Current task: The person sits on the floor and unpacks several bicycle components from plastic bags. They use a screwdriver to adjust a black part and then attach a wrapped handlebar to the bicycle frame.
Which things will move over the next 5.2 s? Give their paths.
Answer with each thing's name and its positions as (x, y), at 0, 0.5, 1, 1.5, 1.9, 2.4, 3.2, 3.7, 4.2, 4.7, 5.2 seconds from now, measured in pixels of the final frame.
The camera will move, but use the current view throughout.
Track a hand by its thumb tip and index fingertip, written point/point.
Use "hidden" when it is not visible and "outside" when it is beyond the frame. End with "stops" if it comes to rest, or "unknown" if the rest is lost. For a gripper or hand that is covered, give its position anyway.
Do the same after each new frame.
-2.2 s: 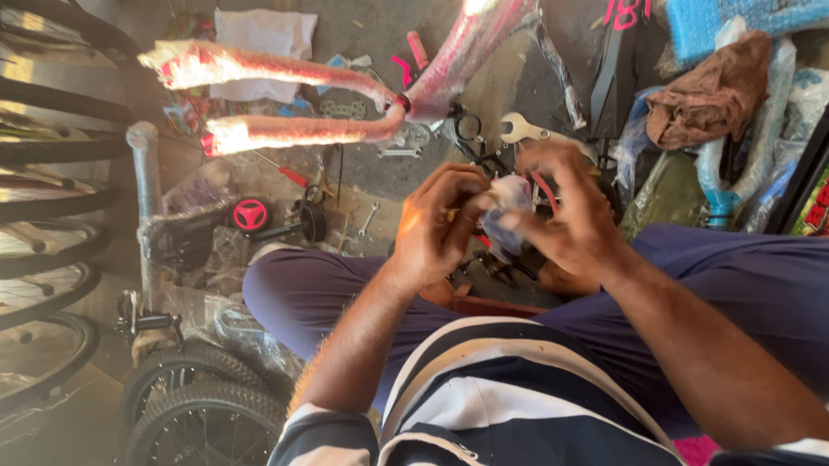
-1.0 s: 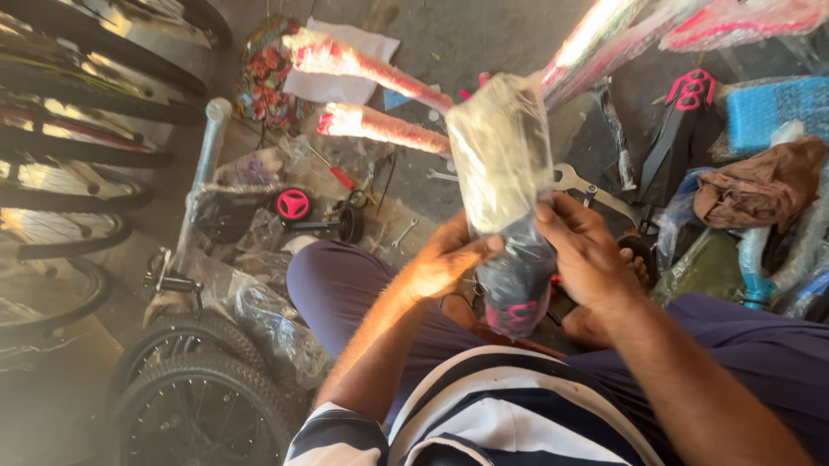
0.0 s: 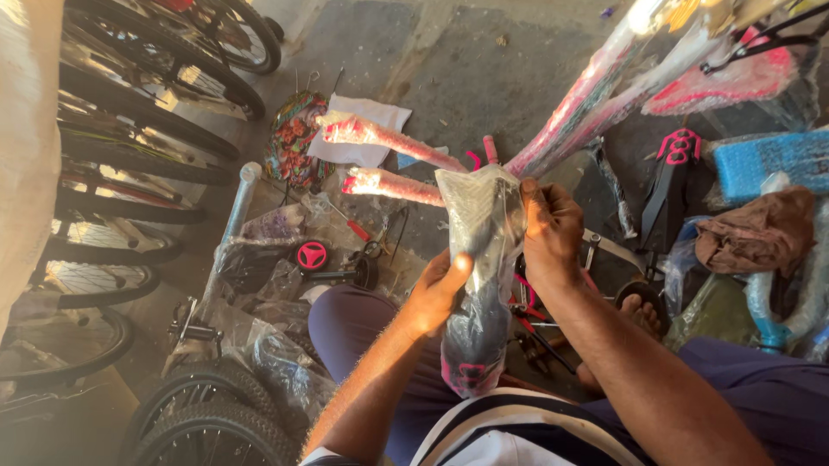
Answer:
black and pink mudguard in plastic wrap: (479, 278) (474, 268) (509, 278) (507, 285) (505, 277) (506, 274) (606, 249) (617, 260) (609, 248) (623, 257) (623, 257)
black brake caliper: hidden hidden hidden hidden hidden hidden hidden (530, 272) (497, 308) (497, 246) (499, 263)
left hand: (454, 246)/(485, 249) (470, 262)/(484, 250) (517, 294)/(523, 270) (513, 293)/(524, 274) (507, 290)/(517, 249) (505, 279)/(504, 253) (535, 273)/(548, 262) (597, 354)/(614, 343) (500, 308)/(498, 308) (506, 251)/(495, 251) (488, 255)/(507, 242)
right hand: (534, 178)/(530, 199) (488, 285)/(488, 273) (512, 280)/(498, 271) (517, 286)/(518, 282) (527, 284)/(543, 232) (508, 286)/(506, 260) (670, 292)/(662, 260) (662, 295)/(642, 279) (629, 287)/(626, 268) (558, 258)/(562, 247) (519, 271)/(517, 264)

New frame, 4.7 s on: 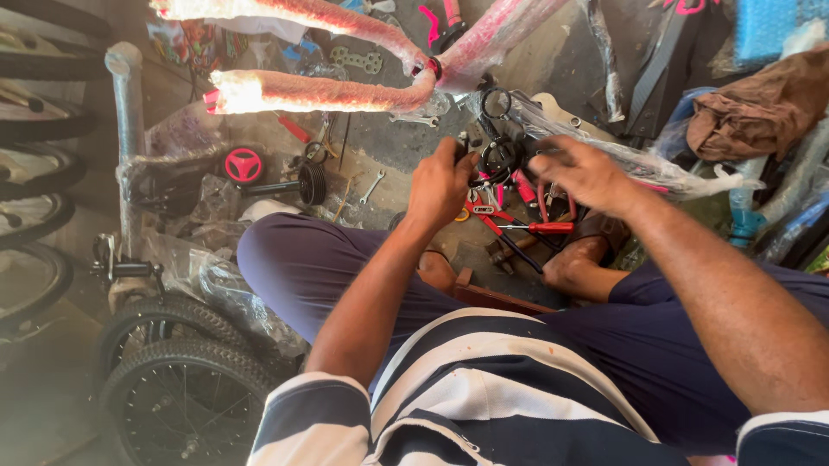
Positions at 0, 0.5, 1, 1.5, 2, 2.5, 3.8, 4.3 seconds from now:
black and pink mudguard in plastic wrap: (609, 153) (609, 153) (608, 144) (617, 192) (571, 219) (589, 252) (568, 286) (528, 286)
black brake caliper: (464, 158) (466, 183) (448, 186) (440, 179) (453, 199) (449, 235) (444, 265) (412, 269)
left hand: (475, 162)/(462, 163) (451, 179)/(475, 155) (432, 155)/(446, 161) (426, 146)/(439, 156) (449, 157)/(458, 179) (471, 201)/(462, 196) (437, 266)/(462, 217) (406, 337)/(444, 211)
right hand: (536, 164)/(540, 148) (492, 188)/(489, 178) (620, 169)/(619, 165) (720, 218)/(698, 184) (661, 227)/(629, 215) (657, 262)/(635, 242) (520, 297)/(518, 268) (545, 272)/(530, 250)

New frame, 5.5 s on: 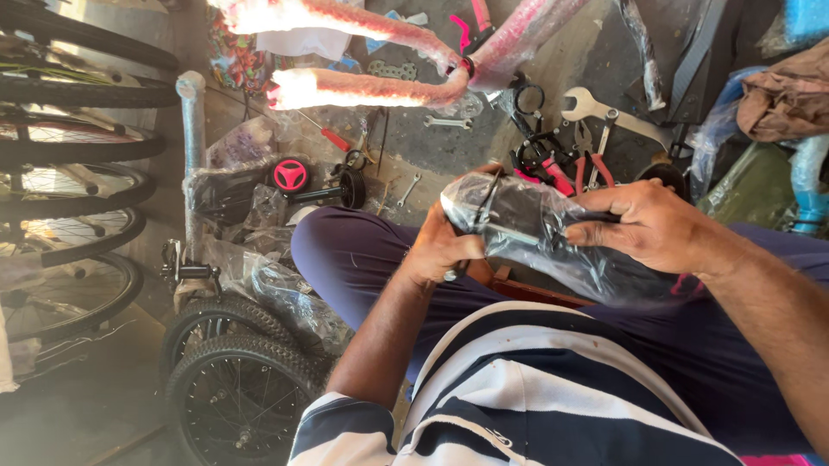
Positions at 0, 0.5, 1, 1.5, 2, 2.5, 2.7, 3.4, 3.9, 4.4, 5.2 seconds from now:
black and pink mudguard in plastic wrap: (576, 243) (573, 240) (570, 240) (560, 238) (553, 227) (564, 213) (579, 220) (544, 158) (557, 176) (567, 187) (551, 175)
black brake caliper: (482, 217) (488, 220) (502, 222) (500, 224) (522, 224) (519, 175) (504, 171) (472, 183) (515, 209) (521, 214) (511, 219)
left hand: (485, 248)/(494, 166) (488, 249)/(492, 174) (508, 258)/(497, 181) (494, 253)/(502, 174) (510, 243)/(521, 193) (514, 204)/(515, 169) (492, 207)/(511, 181) (474, 191)/(470, 178) (506, 218)/(504, 205) (517, 225)/(511, 200) (366, 131)/(357, 124)
right hand: (570, 236)/(568, 215) (573, 235)/(557, 216) (563, 237)/(557, 218) (556, 241)/(539, 218) (557, 220)/(550, 211) (529, 178)/(531, 180) (512, 180)/(508, 179) (629, 79)/(635, 69) (520, 206)/(524, 192) (528, 213)/(529, 203) (521, 216)/(522, 210)

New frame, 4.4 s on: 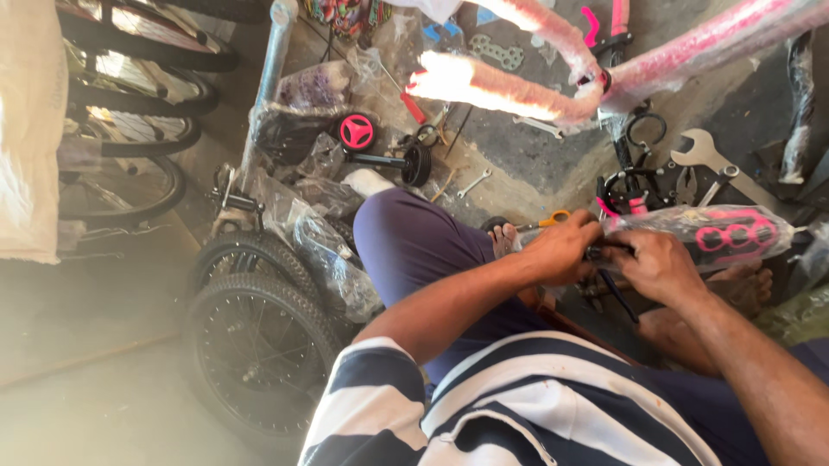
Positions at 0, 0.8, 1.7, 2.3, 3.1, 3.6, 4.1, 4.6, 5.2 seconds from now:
black and pink mudguard in plastic wrap: (661, 239) (638, 218) (635, 224) (725, 246) (705, 230) (670, 212) (661, 207) (662, 199) (581, 149)
black brake caliper: (598, 252) (581, 252) (582, 244) (650, 301) (625, 305) (614, 292) (610, 283) (607, 280) (520, 292)
left hand: (594, 264)/(595, 237) (444, 118)/(436, 108) (382, 224)/(381, 212) (637, 248)/(621, 215) (609, 254)/(645, 262) (638, 300)/(642, 243) (637, 296)/(632, 238) (631, 304)/(628, 231) (527, 332)/(539, 222)
right hand: (605, 253)/(607, 242) (593, 252)/(594, 245) (610, 234)/(599, 241) (684, 279)/(668, 288) (678, 324)/(663, 321) (691, 297)/(679, 295) (667, 296)/(658, 299) (639, 323)/(688, 269) (713, 204)/(730, 195)

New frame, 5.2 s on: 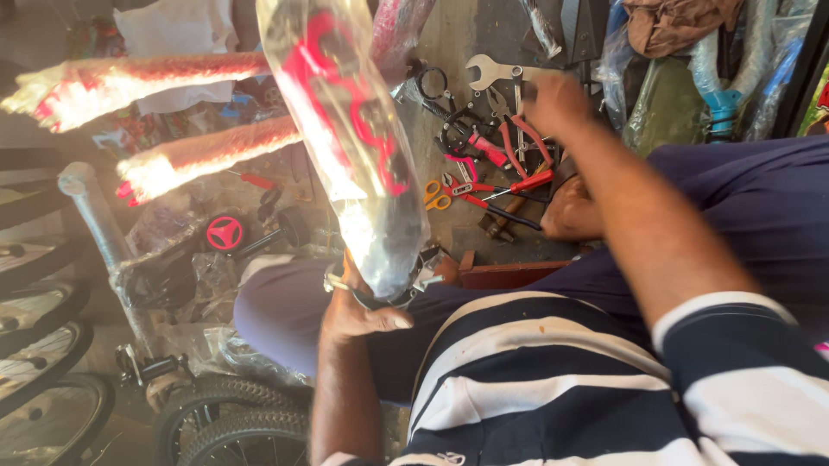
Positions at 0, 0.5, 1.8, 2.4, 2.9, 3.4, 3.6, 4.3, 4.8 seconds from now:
black and pink mudguard in plastic wrap: (350, 142) (352, 153) (367, 131) (370, 123) (334, 147) (70, 155) (67, 130) (257, 8) (314, 38)
black brake caliper: (386, 291) (382, 283) (392, 273) (374, 258) (380, 286) (212, 266) (201, 244) hidden hidden
left hand: (405, 325)/(372, 218) (403, 316)/(361, 218) (417, 297)/(379, 213) (419, 278)/(380, 198) (407, 310)/(369, 230) (256, 260)/(199, 251) (247, 227)/(182, 224) (149, 216)/(100, 179) (321, 158)/(237, 107)
right hand: (522, 104)/(530, 89) (520, 128)/(526, 122) (544, 139)/(545, 139) (448, 165)/(438, 154) (417, 269)/(402, 256) (261, 223)/(241, 216) (236, 205)/(228, 205) (274, 162)/(273, 151) (345, 117)/(345, 100)

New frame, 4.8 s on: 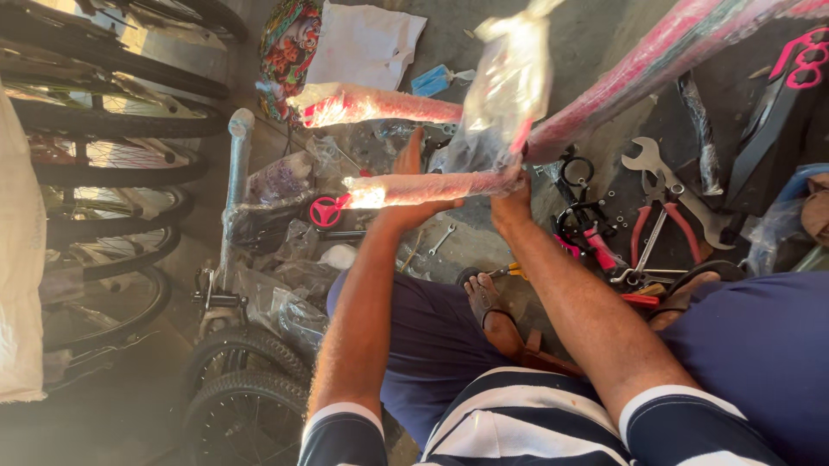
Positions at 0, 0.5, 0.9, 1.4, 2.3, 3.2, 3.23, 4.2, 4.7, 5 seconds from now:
black and pink mudguard in plastic wrap: (503, 97) (507, 95) (520, 92) (544, 93) (512, 93) (560, 104) (560, 105) (539, 112) (528, 123) (526, 126)
black brake caliper: hidden hidden (439, 164) (442, 162) (443, 162) (456, 156) (456, 157) (451, 149) stops
slim silver combination wrench: (652, 241) (652, 241) (652, 241) (652, 241) (652, 241) (652, 241) (652, 241) (650, 216) (641, 242) (647, 240)
left hand: (460, 202)/(413, 130) (459, 188)/(426, 127) (463, 187)/(428, 123) (463, 195)/(427, 134) (461, 206)/(431, 142) (482, 201)/(441, 136) (483, 202)/(442, 138) (500, 181)/(439, 119) stops
right hand: (489, 169)/(495, 153) (495, 168)/(487, 158) (489, 173)/(490, 164) (473, 182)/(472, 173) (479, 184)/(483, 170) (489, 185)/(489, 170) (492, 183)/(491, 168) (617, 231)/(613, 223) (637, 235)/(648, 226) (637, 234)/(643, 230)

